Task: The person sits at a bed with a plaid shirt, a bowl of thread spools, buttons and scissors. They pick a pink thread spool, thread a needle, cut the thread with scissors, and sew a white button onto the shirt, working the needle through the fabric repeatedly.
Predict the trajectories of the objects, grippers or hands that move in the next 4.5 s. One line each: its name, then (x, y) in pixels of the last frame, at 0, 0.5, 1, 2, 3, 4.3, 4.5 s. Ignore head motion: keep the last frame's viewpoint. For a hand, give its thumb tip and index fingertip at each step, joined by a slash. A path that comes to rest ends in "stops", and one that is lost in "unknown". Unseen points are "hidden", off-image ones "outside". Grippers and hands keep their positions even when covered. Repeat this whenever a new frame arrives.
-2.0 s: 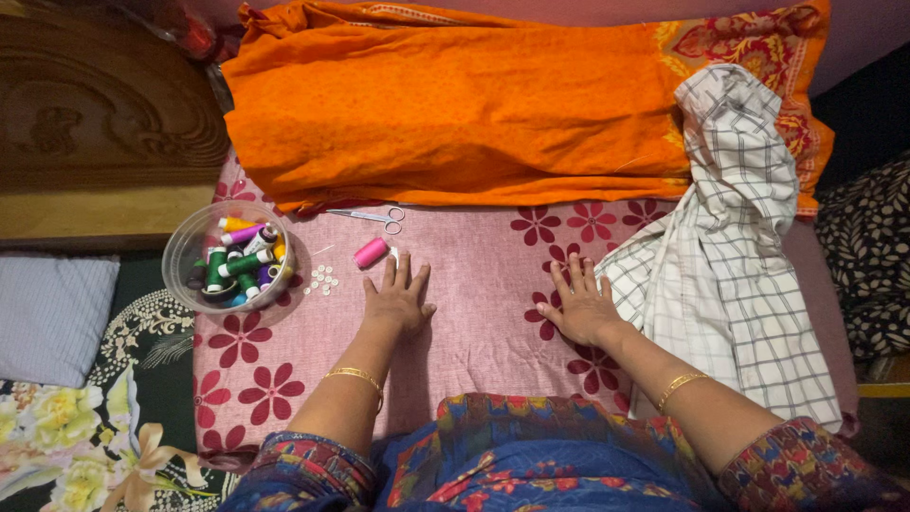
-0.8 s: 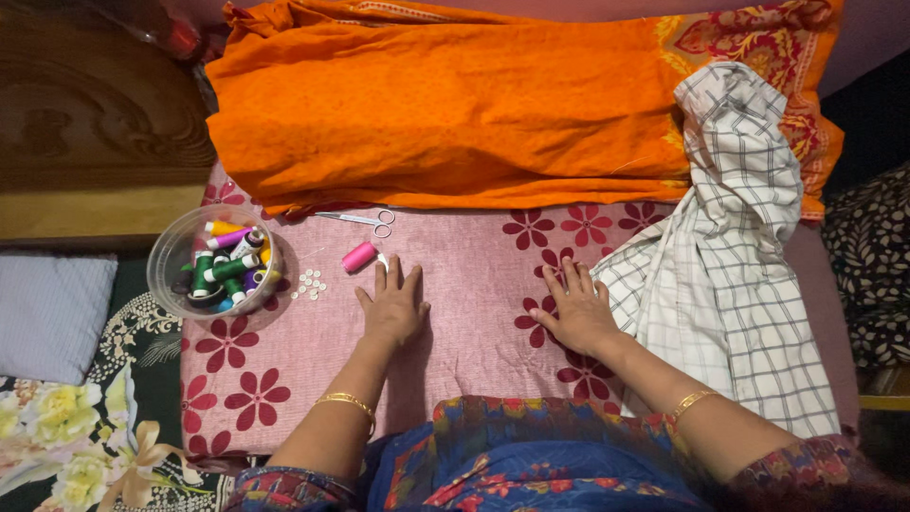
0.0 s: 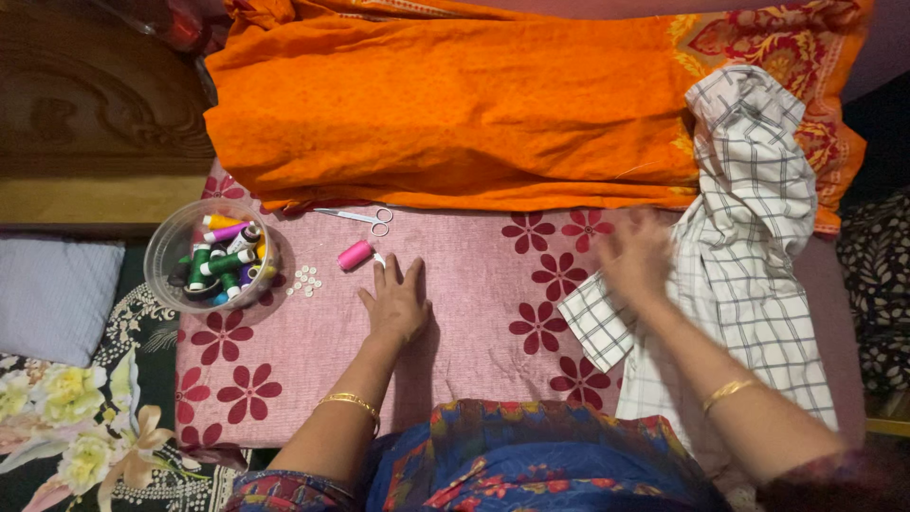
white plaid shirt: (732, 270) (703, 267) (649, 268) (611, 283) (618, 296) (634, 296) (647, 281)
left hand: (429, 303)/(418, 258) (468, 273)/(461, 239) (529, 273)/(487, 223) (475, 181)/(461, 160) (582, 264)/(556, 147) (593, 220)/(587, 195) (615, 227)/(627, 247)
right hand: (593, 243)/(612, 217) (693, 211)/(756, 172) (614, 269)/(592, 253) (537, 343)/(566, 254) (657, 210)/(637, 188) (736, 154)/(685, 166) (739, 140)/(683, 147)

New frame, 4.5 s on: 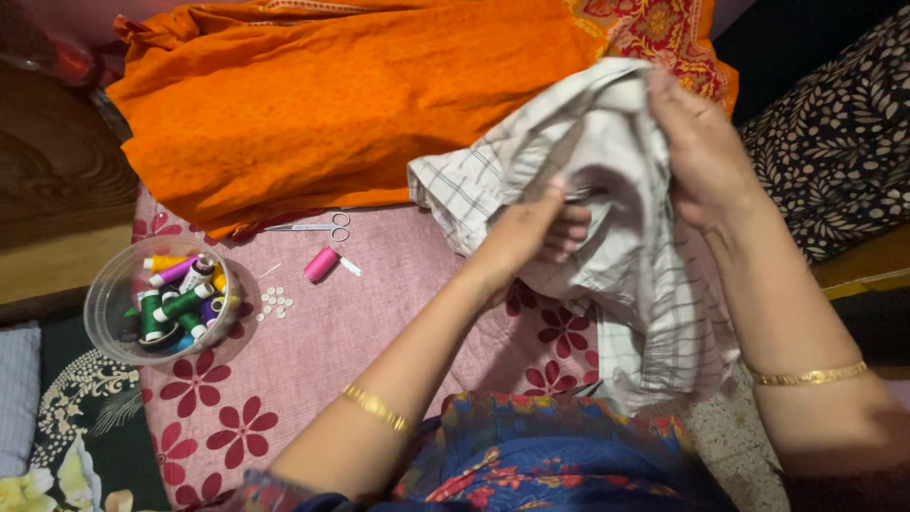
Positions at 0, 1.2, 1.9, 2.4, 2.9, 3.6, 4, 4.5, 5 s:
white plaid shirt: (604, 220) (553, 234) (549, 266) (558, 237) (545, 242) (579, 232) (556, 228) (559, 249) (594, 247)
left hand: (563, 182)/(576, 199) (446, 182)/(490, 176) (465, 182)/(507, 183) (484, 202)/(492, 190) (445, 240)/(402, 207) (491, 198)/(471, 187) (473, 200)/(445, 186) (476, 230)/(453, 221) (470, 171)/(494, 174)
right hand: (651, 78)/(605, 95) (606, 170)/(623, 99) (563, 175)/(569, 157) (589, 194)/(578, 185) (616, 223)/(615, 186) (526, 254)/(524, 232) (541, 226)/(535, 221) (560, 207)/(542, 216) (537, 252)/(551, 223)

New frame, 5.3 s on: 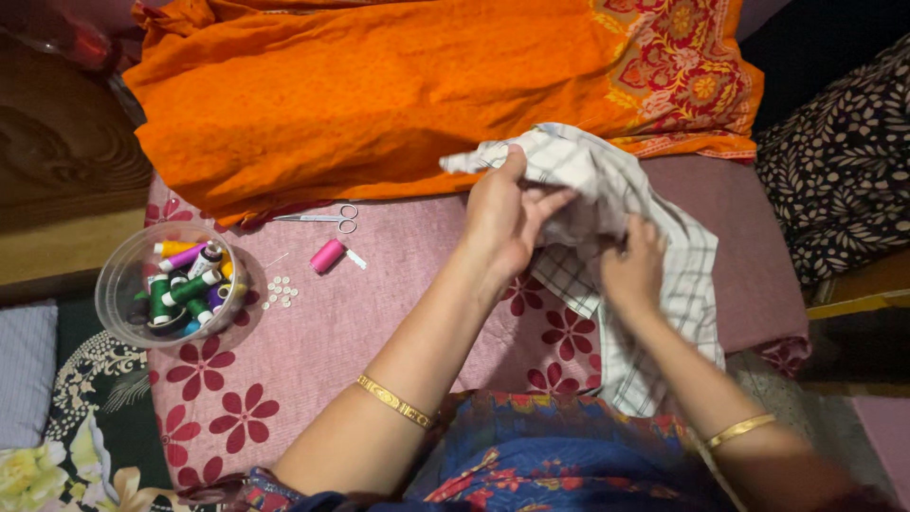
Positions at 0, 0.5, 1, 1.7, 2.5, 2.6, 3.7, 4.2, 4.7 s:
white plaid shirt: (604, 235) (610, 264) (581, 263) (612, 252) (563, 260) (563, 259) (522, 242) stops
pink thread spool: (327, 256) (327, 256) (327, 256) (327, 256) (327, 256) (327, 256) (327, 256) (327, 256) (345, 243)
left hand: (516, 146)/(547, 145) (589, 227)/(580, 167) (537, 191)/(521, 185) (561, 177)/(556, 196) (513, 247)/(513, 250) (501, 251)/(499, 251) (354, 332)/(353, 329) (350, 328)/(349, 323) (345, 318)/(339, 302)
right hand: (601, 241)/(621, 216) (627, 168)/(598, 205) (573, 220)/(576, 210) (646, 140)/(627, 153) (547, 220)/(540, 204) (533, 241)/(525, 228) (366, 304)/(358, 295) (344, 305)/(345, 297) (337, 283)/(332, 272)

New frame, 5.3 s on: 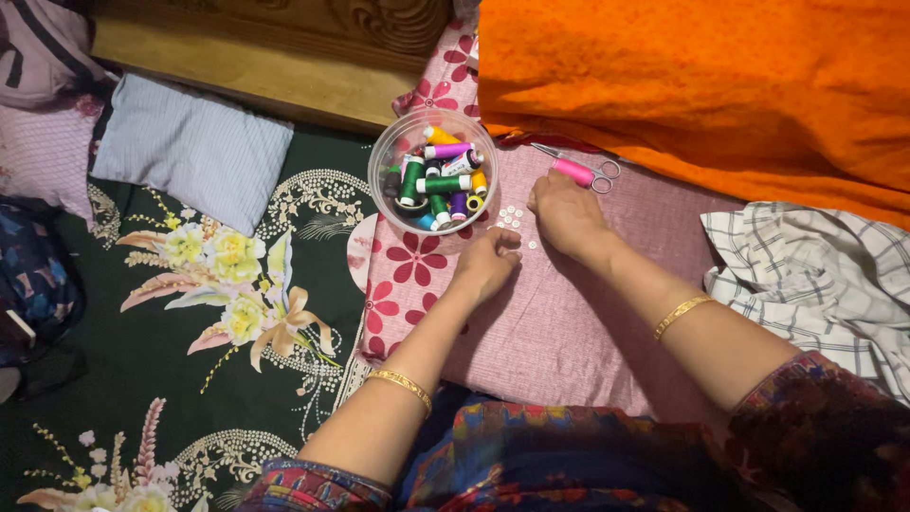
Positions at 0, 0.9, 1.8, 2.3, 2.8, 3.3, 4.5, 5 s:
pink thread spool: (572, 172) (572, 172) (572, 172) (572, 172) (572, 172) (572, 172) (599, 215) (662, 235)
left hand: (517, 256)/(514, 242) (510, 246)/(507, 230) (519, 245)/(519, 236) (505, 231)/(506, 228) (530, 233)/(520, 222) (558, 215)/(546, 210) (564, 216)/(572, 214) (635, 216)/(635, 225)
right hand: (532, 204)/(541, 199) (531, 223)/(541, 215) (541, 228)/(551, 224) (543, 233)/(551, 226) (562, 235)/(561, 215) (572, 226)/(575, 222) (610, 232)/(607, 212) (670, 243)/(668, 230)

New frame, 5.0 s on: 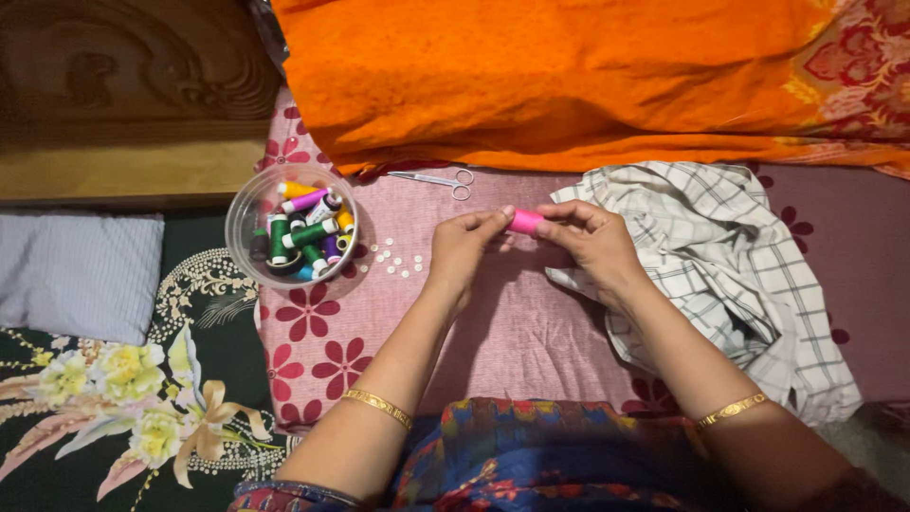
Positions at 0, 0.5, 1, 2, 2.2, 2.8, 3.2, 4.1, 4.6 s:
pink thread spool: (526, 222) (517, 215) (577, 215) (625, 217) stops
sewing needle: hidden hidden hidden hidden hidden (572, 211) (592, 218) (599, 189) (604, 190)
left hand: (508, 212)/(514, 220) (486, 212)/(490, 211) (536, 225)/(522, 201) (495, 229)/(484, 223) (516, 210)/(519, 210) (568, 211)/(568, 216) (585, 219)/(586, 226) (590, 205)/(593, 188) (592, 212)/(599, 198)
right hand: (545, 227)/(541, 216) (596, 201)/(581, 210) (566, 214)/(555, 219) (600, 192)/(589, 197) (586, 207)/(577, 212) (590, 222)/(587, 217) (612, 229)/(609, 224) (622, 190)/(610, 192) (625, 188)/(616, 184)

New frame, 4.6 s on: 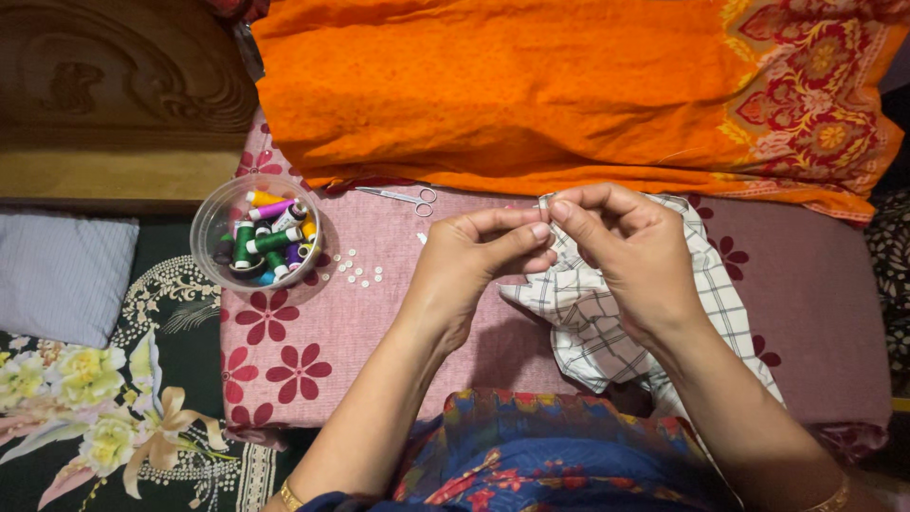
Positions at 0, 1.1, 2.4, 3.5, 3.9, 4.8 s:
sewing needle: (546, 212) (560, 222) hidden hidden (574, 228) hidden
left hand: (534, 231)/(544, 219) (555, 237)/(557, 222) (560, 239)/(562, 223) (565, 248)/(563, 230) (563, 246)/(564, 227) (559, 238)/(561, 225)
right hand: (563, 210)/(557, 207) (580, 218)/(570, 213) (588, 230)/(584, 213) (586, 232)/(580, 218) (591, 229)/(581, 215) (578, 230)/(578, 211)

